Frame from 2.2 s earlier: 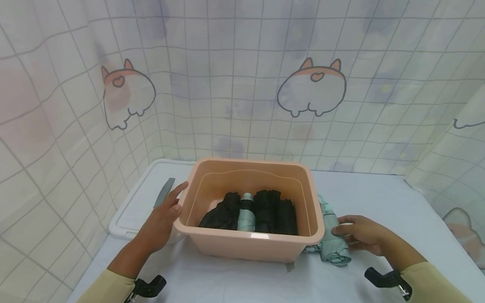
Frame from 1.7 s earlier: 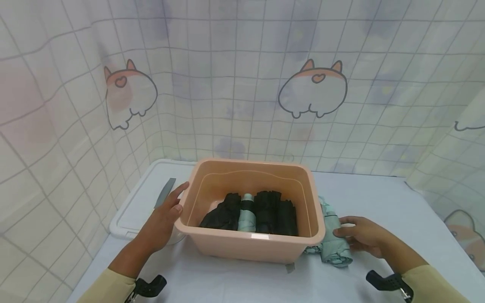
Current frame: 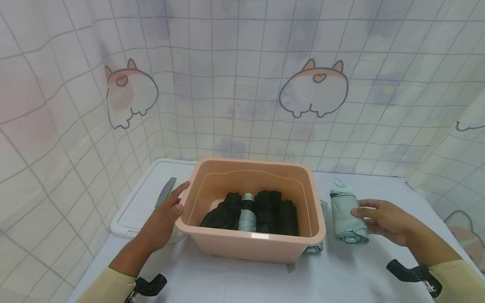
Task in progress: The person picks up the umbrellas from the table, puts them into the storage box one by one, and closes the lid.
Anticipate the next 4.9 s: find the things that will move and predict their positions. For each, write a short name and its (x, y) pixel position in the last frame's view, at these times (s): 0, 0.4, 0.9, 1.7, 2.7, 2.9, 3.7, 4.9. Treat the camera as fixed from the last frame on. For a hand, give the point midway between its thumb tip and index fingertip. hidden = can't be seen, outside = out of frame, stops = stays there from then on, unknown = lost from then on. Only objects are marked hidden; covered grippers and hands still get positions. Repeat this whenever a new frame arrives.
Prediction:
neatly rolled mint green umbrella: (347, 217) (348, 212) (350, 206) (346, 196) (330, 193) (327, 193) (318, 195) (285, 214)
right hand: (348, 205) (348, 201) (349, 195) (345, 186) (330, 182) (327, 182) (317, 184) (323, 201)

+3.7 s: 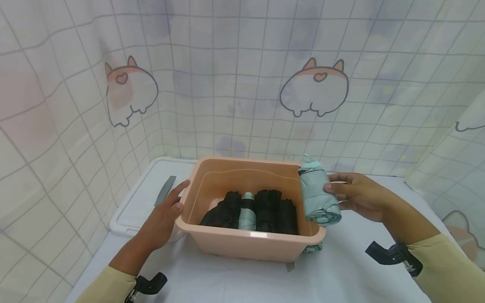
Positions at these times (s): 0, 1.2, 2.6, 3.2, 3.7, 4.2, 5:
neatly rolled mint green umbrella: (318, 194) (286, 213) stops
loosely rolled mint green umbrella: (314, 247) (314, 247) (314, 247) (316, 245) (318, 244) (323, 232) (332, 212)
right hand: (318, 182) (323, 200) (311, 218) (311, 218) (311, 219) (316, 216) (325, 205)

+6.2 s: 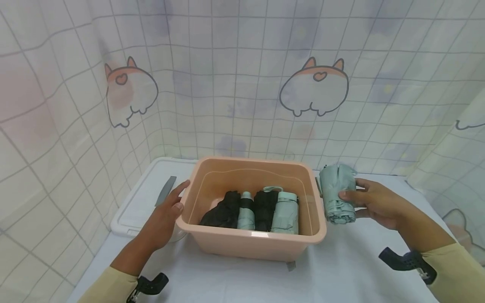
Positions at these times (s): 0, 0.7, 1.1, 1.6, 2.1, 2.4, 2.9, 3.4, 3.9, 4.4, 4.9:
loosely rolled mint green umbrella: (338, 194) (342, 183) (336, 178) (323, 177) (300, 182) (255, 207) stops
right hand: (335, 187) (339, 175) (335, 171) (322, 171) (313, 171) (313, 173) (317, 178) (313, 191) (313, 217) (314, 237) (313, 238)

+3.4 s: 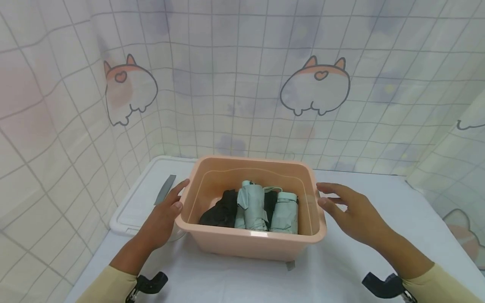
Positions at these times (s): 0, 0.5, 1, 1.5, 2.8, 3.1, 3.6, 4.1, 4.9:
left hand: (189, 188) (189, 189) (189, 188) (188, 188) (165, 186) (163, 187) (163, 188) (165, 189) (168, 190)
right hand: (313, 191) (313, 218) (314, 238) stops

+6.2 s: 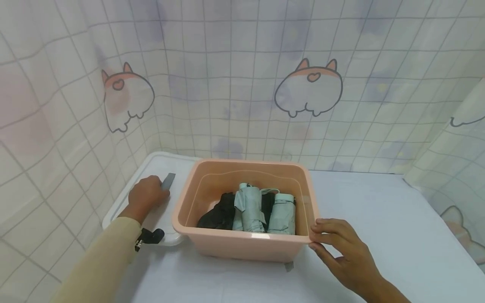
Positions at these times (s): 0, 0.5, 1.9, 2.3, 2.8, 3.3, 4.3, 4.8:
white box lid with gray handle: (154, 197) (155, 191) (147, 180) (144, 178) (140, 173) (138, 168) (145, 168) (152, 169)
left hand: (165, 192) (166, 187) (157, 177) (154, 175) (150, 170) (148, 167) (154, 162) (160, 161)

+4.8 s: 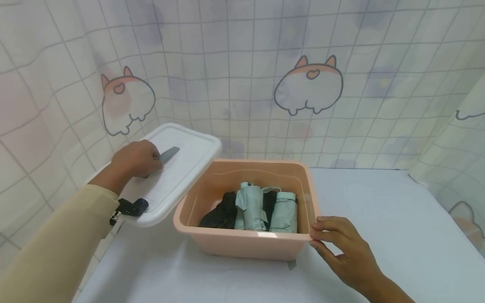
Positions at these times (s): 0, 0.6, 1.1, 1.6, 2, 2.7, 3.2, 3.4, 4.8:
white box lid with gray handle: (154, 170) (160, 171) (167, 172) (176, 173) (181, 174) (192, 175) (201, 177) (204, 177) (222, 186)
left hand: (161, 163) (168, 163) (174, 163) (181, 165) (185, 166) (192, 169) (199, 171) (201, 171) (216, 178)

